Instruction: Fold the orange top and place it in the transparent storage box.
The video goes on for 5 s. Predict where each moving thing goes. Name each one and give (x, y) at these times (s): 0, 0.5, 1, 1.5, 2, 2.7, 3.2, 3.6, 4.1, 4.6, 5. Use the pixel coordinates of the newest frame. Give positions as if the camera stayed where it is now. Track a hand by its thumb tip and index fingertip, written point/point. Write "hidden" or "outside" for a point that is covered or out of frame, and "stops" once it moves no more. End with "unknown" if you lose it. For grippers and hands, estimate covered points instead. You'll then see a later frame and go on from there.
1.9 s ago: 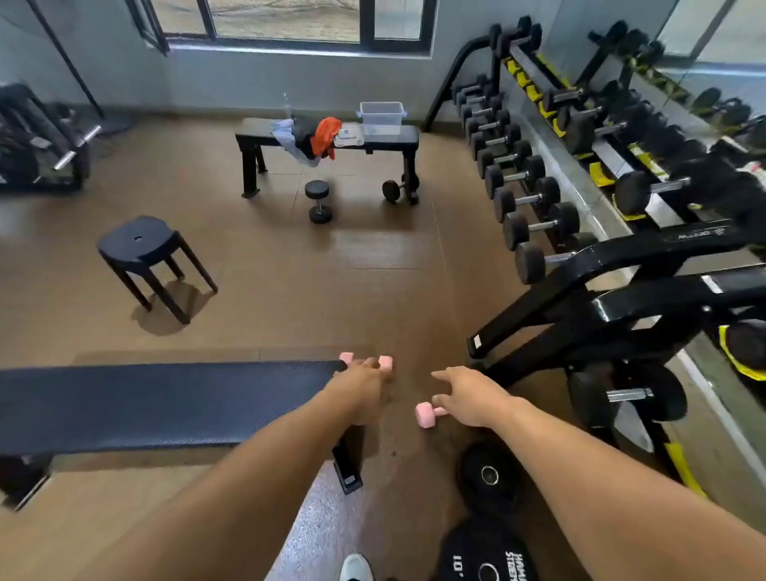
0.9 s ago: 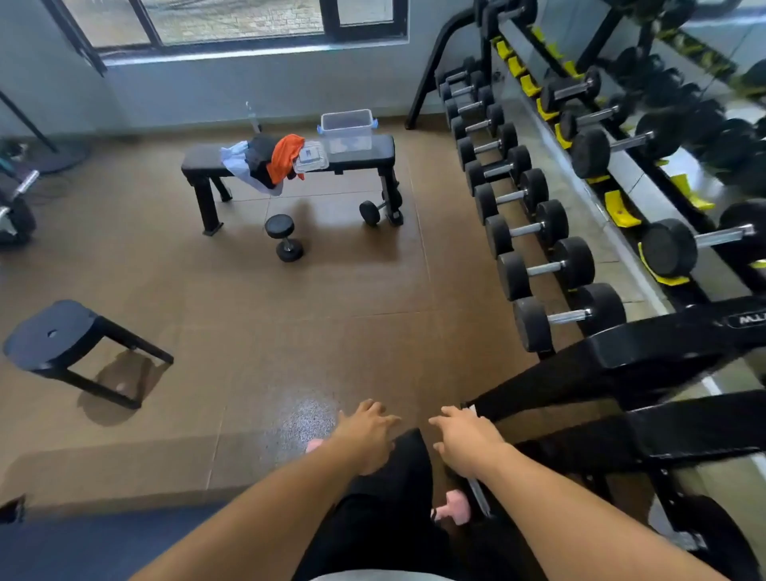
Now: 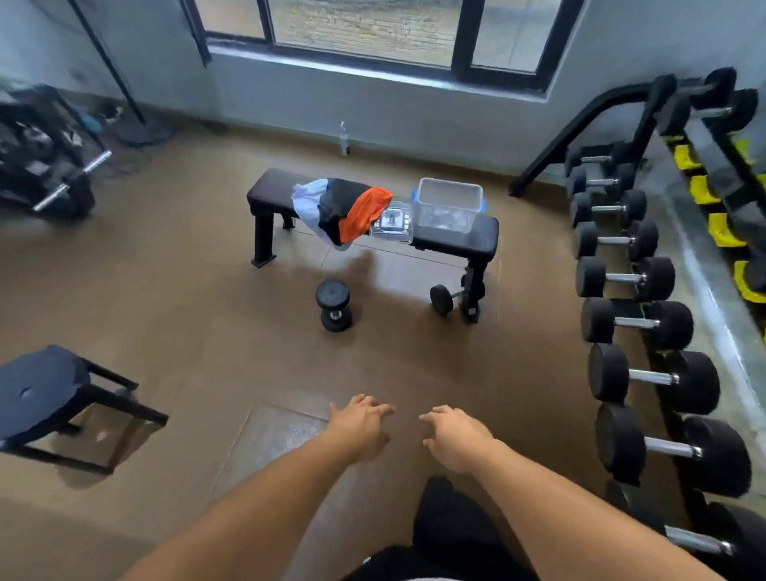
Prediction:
left hand: (388, 434)/(391, 406) (354, 248)/(354, 234) (323, 180)/(330, 169) (341, 155)/(350, 150) (365, 142)/(369, 139) (358, 139)/(360, 133) (358, 149)/(354, 144) (357, 146)/(352, 141) (355, 158)/(354, 151) (364, 187)/(364, 182) (365, 192)/(365, 186)
right hand: (425, 436)/(419, 411) (382, 250)/(376, 242) (345, 181)/(343, 178) (360, 158)/(361, 156) (378, 146)/(377, 146) (370, 144)/(369, 143) (375, 147)/(368, 148) (375, 149)/(371, 152) (377, 160)/(373, 160) (370, 186)/(370, 189) (368, 196)/(374, 192)

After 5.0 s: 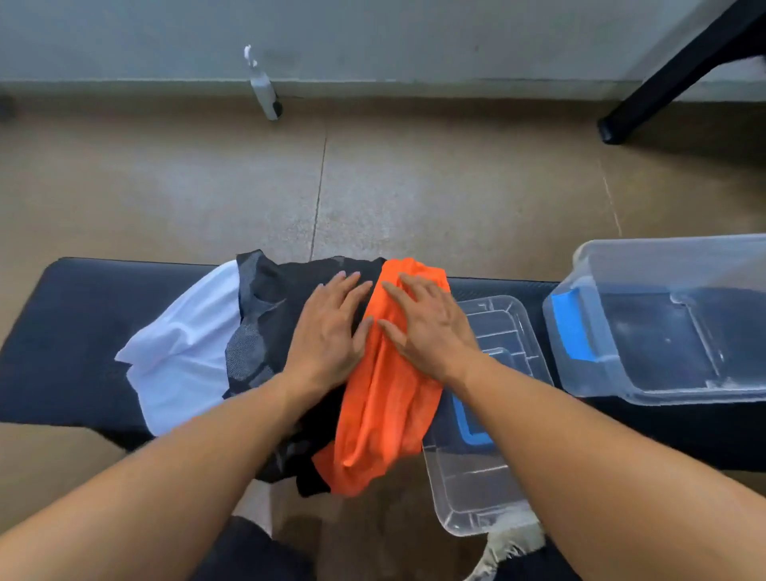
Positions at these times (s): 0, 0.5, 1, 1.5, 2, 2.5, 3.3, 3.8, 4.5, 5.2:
orange sleeveless top: (389, 383) (389, 383) (389, 383) (389, 383) (378, 393) (362, 385) (357, 384) (383, 377) (362, 405) (329, 357)
left hand: (369, 316)/(364, 284) (376, 303)/(368, 267) (374, 317)/(363, 312) (406, 341)/(385, 319) (353, 338)/(330, 338) (323, 359)/(309, 362) (327, 327)/(323, 275) (258, 310)/(279, 274) (341, 319)/(362, 296) (169, 245)/(148, 254)
right hand: (383, 323)/(392, 291) (385, 309)/(380, 281) (388, 306)/(389, 293) (422, 320)/(444, 286) (411, 305)/(441, 281) (418, 273)/(429, 306) (421, 242)/(387, 234) (432, 345)/(454, 339) (353, 373)/(355, 364) (464, 250)/(452, 260)

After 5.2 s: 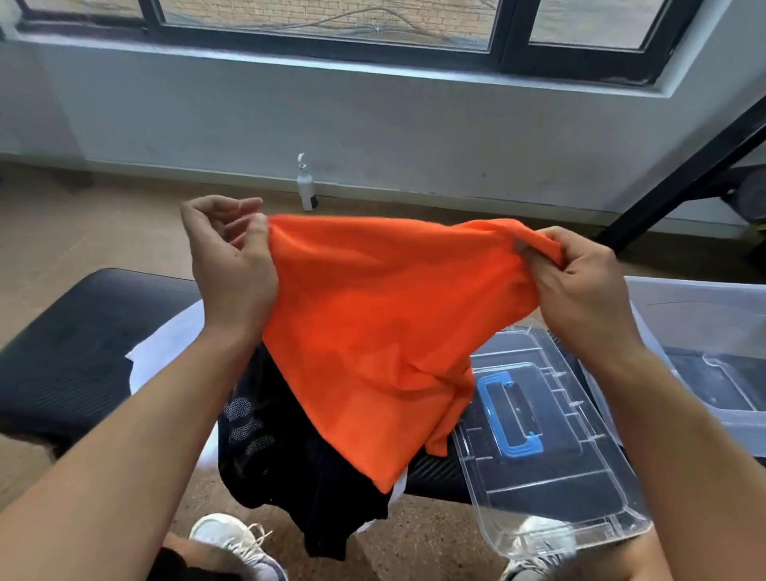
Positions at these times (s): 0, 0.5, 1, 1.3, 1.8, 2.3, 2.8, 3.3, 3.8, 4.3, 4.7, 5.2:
orange sleeveless top: (385, 329) (381, 385) (377, 377) (372, 370) (357, 388) (361, 388) (360, 388) (372, 354) (370, 326) (378, 284) (392, 117) (408, 28)
left hand: (253, 207)/(236, 206) (419, 325)/(405, 332) (362, 277)/(367, 280) (360, 277)/(371, 288) (347, 324)/(309, 303) (341, 291)/(313, 277) (346, 256)/(339, 268) (357, 179)/(367, 175) (235, 129)/(237, 135) outside outside outside
right hand: (522, 239)/(509, 250) (424, 344)/(463, 327) (421, 349)/(432, 276) (424, 329)/(420, 331) (390, 413)/(407, 417) (389, 376)/(387, 363) (376, 381)/(370, 342) (400, 292)/(403, 284) (521, 188)/(511, 204) outside outside outside

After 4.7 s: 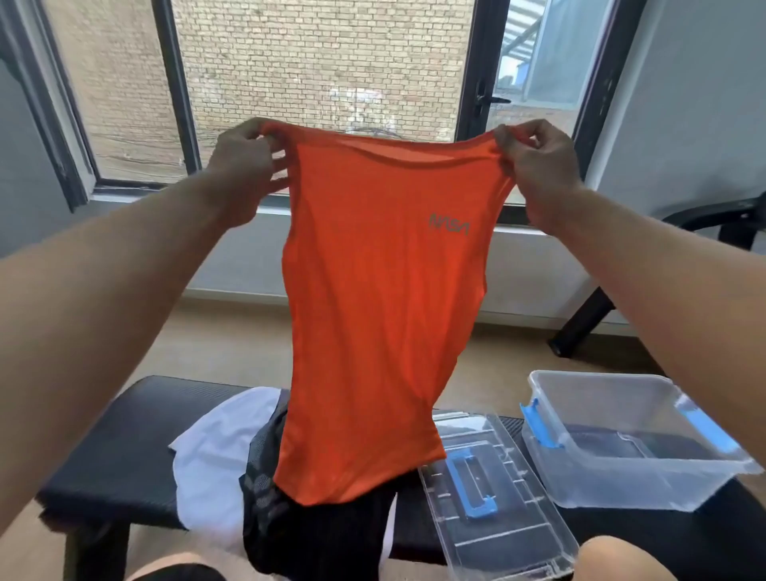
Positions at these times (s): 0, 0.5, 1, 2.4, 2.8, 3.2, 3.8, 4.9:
orange sleeveless top: (377, 305) (381, 290) (384, 300) (361, 458) (364, 465) (364, 465) (363, 462) (371, 472)
left hand: (288, 142)/(299, 136) (277, 132)/(303, 111) (289, 73)/(310, 50) (301, 412)/(288, 423) (320, 390)/(296, 403) (308, 384)/(304, 383) (338, 400)/(316, 380) (391, 417)/(400, 411)
right hand: (492, 127)/(507, 136) (480, 194)/(494, 161) (508, 126)/(512, 93) (427, 428)/(431, 418) (429, 407)/(451, 412) (429, 409)/(436, 401) (407, 415)/(408, 404) (390, 416)/(398, 406)

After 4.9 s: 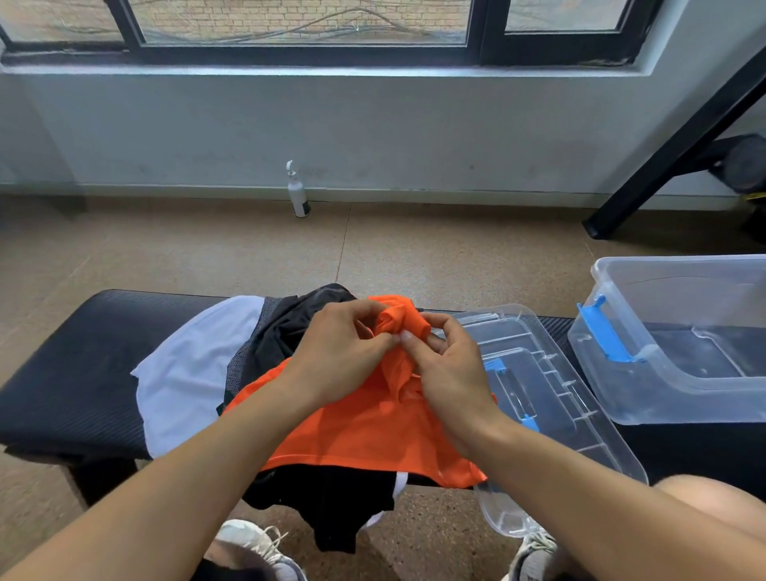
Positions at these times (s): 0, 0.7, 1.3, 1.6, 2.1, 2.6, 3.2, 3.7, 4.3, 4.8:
orange sleeveless top: (373, 407) (382, 404) (360, 253) (367, 295) (388, 378) (391, 410) (402, 440) (406, 440) (393, 363) (392, 363)
left hand: (397, 337)/(411, 327) (368, 341)/(378, 317) (323, 111)/(326, 113) outside (345, 241)/(337, 256) (346, 327)/(344, 325) (375, 430)/(376, 413) (353, 396)/(337, 384) (348, 311)/(337, 281) (350, 413)/(363, 378)
right hand: (397, 332)/(408, 318) (416, 319)/(424, 297) (497, 106)/(484, 97) outside/(536, 14) (437, 239)/(432, 254) (416, 319)/(412, 321) (465, 464)/(462, 463) (425, 379)/(437, 360) (452, 308)/(461, 278) (434, 392)/(415, 376)

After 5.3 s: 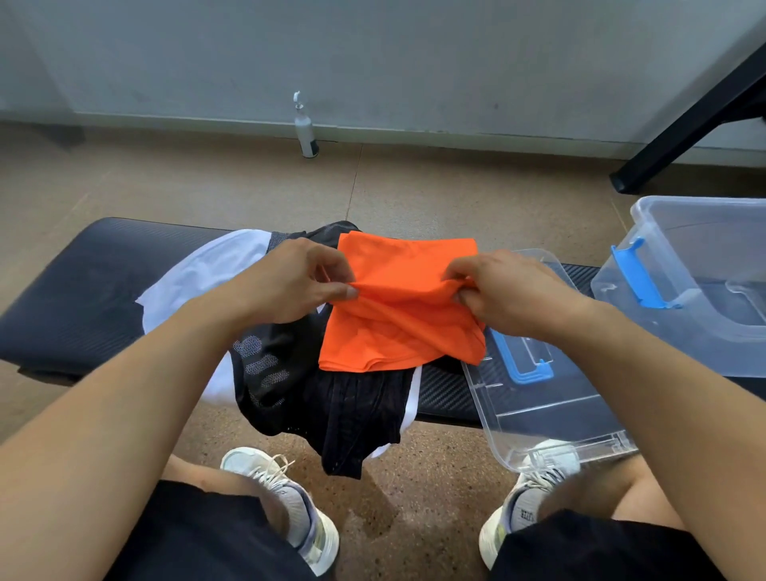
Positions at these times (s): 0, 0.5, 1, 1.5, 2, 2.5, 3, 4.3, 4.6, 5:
orange sleeveless top: (403, 303) (398, 301) (409, 302) (391, 288) (402, 290) (408, 308) (412, 305) (409, 311) (410, 315) (418, 311)
left hand: (356, 294)/(351, 294) (351, 346)/(351, 321) (427, 306)/(414, 293) (345, 232)/(345, 245) (369, 234)/(369, 245) (420, 295)/(407, 298) (363, 305)/(388, 296) (368, 258)/(351, 247) (373, 266)/(352, 252) (363, 295)/(371, 277)
right hand: (457, 293)/(441, 283) (439, 343)/(432, 312) (435, 283)/(433, 263) (440, 353)/(424, 317) (479, 321)/(469, 322) (411, 334)/(443, 216) (483, 279)/(459, 264) (439, 274)/(468, 225) (452, 291)/(456, 266) (465, 279)/(450, 242)

